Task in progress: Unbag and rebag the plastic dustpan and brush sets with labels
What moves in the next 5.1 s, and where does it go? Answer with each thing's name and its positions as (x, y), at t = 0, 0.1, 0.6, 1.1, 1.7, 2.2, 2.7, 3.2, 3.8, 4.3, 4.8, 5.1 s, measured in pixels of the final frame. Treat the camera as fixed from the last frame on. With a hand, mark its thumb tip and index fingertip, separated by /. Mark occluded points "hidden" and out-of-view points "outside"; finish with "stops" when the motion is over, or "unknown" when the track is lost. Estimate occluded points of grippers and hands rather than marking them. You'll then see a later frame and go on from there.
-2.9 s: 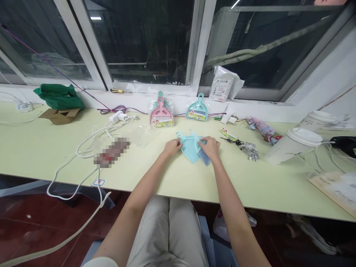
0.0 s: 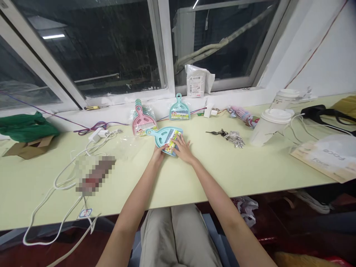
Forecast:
light blue dustpan: (167, 139) (167, 139) (176, 138) (166, 146) (170, 143) (169, 142) (176, 133) (173, 133) (176, 129) (175, 130) (169, 134) (170, 135)
light blue hand brush: (168, 139) (167, 139) (175, 138) (166, 146) (169, 142) (168, 142) (176, 133) (172, 133) (175, 129) (174, 131) (169, 134) (170, 135)
yellow-green paper label: (172, 142) (173, 141) (181, 139) (172, 146) (175, 143) (172, 145) (181, 138) (177, 136) (182, 134) (180, 134) (177, 136) (177, 136)
clear plastic bag: (129, 148) (129, 148) (127, 147) (129, 147) (138, 142) (152, 135) (164, 134) (159, 134) (165, 134) (161, 132) (164, 133) (165, 134)
left hand: (169, 144)/(165, 138) (169, 145)/(165, 138) (136, 144)/(135, 139) (135, 152)/(134, 150) (147, 143)/(149, 141) (160, 141)/(158, 139) (165, 139)/(166, 136) (165, 138)/(168, 136) (172, 140)/(172, 135) (170, 141)/(166, 137) (170, 146)/(174, 145) (169, 146)/(171, 143)
right hand: (172, 146)/(172, 137) (174, 143)/(177, 133) (180, 143)/(183, 139) (172, 150)/(173, 146) (172, 147)/(175, 143) (171, 147)/(174, 144) (177, 142)/(181, 138) (175, 141)/(179, 137) (178, 139)/(181, 136) (175, 141)/(179, 137) (173, 144)/(176, 139) (173, 144)/(176, 140)

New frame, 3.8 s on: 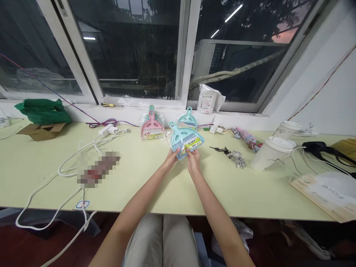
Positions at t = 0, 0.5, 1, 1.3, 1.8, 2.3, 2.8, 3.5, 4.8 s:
light blue dustpan: (185, 139) (185, 140) (177, 142) (178, 143) (175, 144) (172, 144) (182, 141) (180, 142) (186, 143)
light blue hand brush: (185, 139) (184, 140) (178, 142) (178, 143) (176, 143) (170, 144) (182, 141) (180, 142) (186, 144)
yellow-green paper label: (191, 144) (189, 144) (185, 145) (185, 145) (183, 146) (183, 144) (186, 148) (183, 147) (185, 151)
clear plastic bag: (175, 141) (171, 139) (173, 141) (173, 142) (169, 144) (167, 145) (177, 141) (180, 144) (185, 145)
left hand: (181, 148)/(181, 143) (179, 148)/(175, 144) (177, 154)/(180, 153) (176, 153)/(178, 151) (177, 152)/(181, 145) (179, 152)/(184, 141) (171, 146)/(160, 138) (177, 151)/(176, 147) (181, 155)/(173, 143)
right hand: (187, 148)/(189, 146) (184, 149)/(187, 146) (180, 152)/(183, 148) (180, 152)/(183, 148) (178, 153)/(180, 149) (176, 153)/(177, 148) (182, 151)/(185, 147) (183, 151)/(184, 152) (193, 151)/(199, 145)

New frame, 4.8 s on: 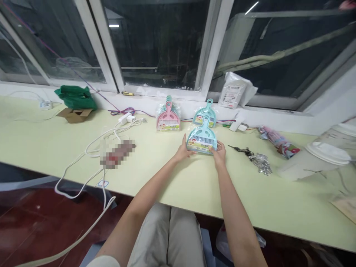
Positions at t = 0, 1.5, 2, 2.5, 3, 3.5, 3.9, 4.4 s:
light blue dustpan: (202, 138) (206, 116) stops
light blue hand brush: (202, 139) (206, 117) stops
yellow-green paper label: (200, 146) (204, 123) stops
clear plastic bag: (202, 139) (205, 115) stops
pink dustpan: (169, 119) (168, 118) (178, 127) (192, 140) (204, 142) (204, 139) (203, 139) (201, 136)
pink brush with white bristles: (169, 121) (168, 120) (179, 130) (193, 142) (204, 144) (205, 141) (203, 141) (201, 137)
yellow-green paper label: (168, 128) (170, 127) (181, 136) (198, 149) (208, 150) (208, 146) (206, 146) (204, 141)
clear plastic bag: (167, 118) (167, 117) (178, 127) (192, 139) (204, 141) (203, 139) (202, 140) (200, 139)
left hand: (196, 149)/(189, 135) (162, 124)/(156, 118) unknown
right hand: (209, 147)/(216, 141) (196, 153)/(191, 150) (195, 152)/(192, 148) (200, 149)/(199, 151) (205, 151)/(211, 148) (206, 149)/(210, 146) (205, 149)/(209, 146) (204, 146)/(208, 145)

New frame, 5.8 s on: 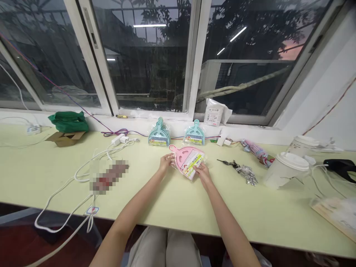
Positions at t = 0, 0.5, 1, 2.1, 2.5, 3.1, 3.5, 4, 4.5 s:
pink dustpan: (187, 159) (194, 162) (183, 162) (191, 165) (168, 156) (175, 169) (180, 170) (192, 174) (192, 174)
pink brush with white bristles: (189, 160) (195, 163) (183, 165) (189, 174) (190, 178) (201, 182) (196, 178) (190, 176) (193, 176)
yellow-green paper label: (194, 165) (198, 167) (203, 163) (220, 168) stops
clear plastic bag: (184, 159) (126, 152) (132, 156) stops
left hand: (175, 156)/(175, 155) (134, 150)/(123, 148) (175, 157)/(177, 157) (185, 165)/(188, 158) (159, 155)/(159, 150) (164, 164)/(164, 166) (171, 166)/(171, 168) (181, 171)/(184, 170) (180, 172)/(183, 173)
right hand: (192, 167)/(194, 163) (196, 168)/(200, 165) (200, 164)/(199, 167) (192, 163)/(194, 164) (196, 165)/(196, 168) (198, 172)/(202, 173) (196, 165)/(197, 165) (186, 170)/(185, 170) (186, 171)/(186, 172)

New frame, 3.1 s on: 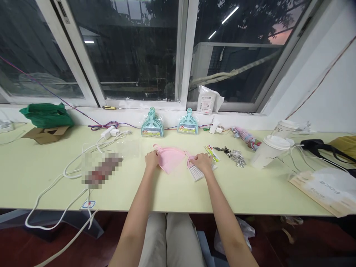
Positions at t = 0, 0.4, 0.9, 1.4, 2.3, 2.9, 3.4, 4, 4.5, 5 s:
pink dustpan: (170, 158) (174, 158) (186, 162) (187, 161) (173, 144) (164, 146) (168, 146) (172, 147) (177, 148) (177, 150)
pink brush with white bristles: (195, 168) (190, 165) (184, 163) (187, 164) (173, 142) (166, 146) (170, 147) (173, 147) (178, 149) (178, 151)
yellow-green paper label: (213, 154) (213, 154) (213, 154) (213, 154) (208, 152) (181, 150) (184, 150) (176, 149) (181, 150) (180, 152)
left hand: (158, 154)/(158, 156) (165, 155)/(166, 157) (175, 159)/(179, 158) (175, 160)/(178, 161) (175, 147)/(169, 139) (161, 147)/(150, 141) (165, 145)/(165, 143) (175, 151)/(170, 143) (178, 154)/(176, 144) (179, 155)/(176, 147)
right hand: (192, 159)/(195, 160) (190, 153)/(190, 152) (180, 159)/(180, 158) (180, 159)/(180, 161) (199, 153)/(199, 150) (190, 155)/(188, 150) (184, 157)/(181, 153) (174, 157)/(172, 151) (181, 154)/(184, 149) (183, 153)/(183, 152)

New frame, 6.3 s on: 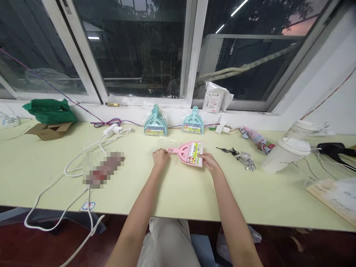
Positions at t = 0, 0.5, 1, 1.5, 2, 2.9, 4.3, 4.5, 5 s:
pink dustpan: (189, 154) (187, 150) (186, 150) (186, 147) (186, 145) (190, 142) (183, 148) (183, 149) (185, 145)
pink brush with white bristles: (190, 154) (188, 151) (187, 150) (186, 148) (187, 147) (190, 143) (183, 150) (183, 150) (185, 148)
yellow-green paper label: (195, 154) (193, 152) (190, 151) (189, 149) (190, 148) (193, 147) (184, 154) (184, 155) (185, 152)
clear plastic bag: (165, 147) (165, 142) (168, 142) (168, 141) (178, 141) (189, 143) (182, 150) (183, 150) (184, 146)
left hand: (168, 155)/(168, 154) (166, 147)/(167, 146) (174, 148)/(175, 148) (167, 142)/(152, 138) (181, 148)/(178, 142) (185, 149)/(185, 143) (178, 153)/(178, 151) (177, 150)/(178, 151) (178, 155)/(174, 146)
right hand: (196, 155)/(195, 153) (192, 154)/(193, 151) (190, 152)/(191, 150) (190, 151)/(191, 149) (190, 151)/(191, 148) (192, 151)/(195, 147) (196, 151)/(195, 151) (194, 154)/(196, 146) (195, 153)/(199, 146)

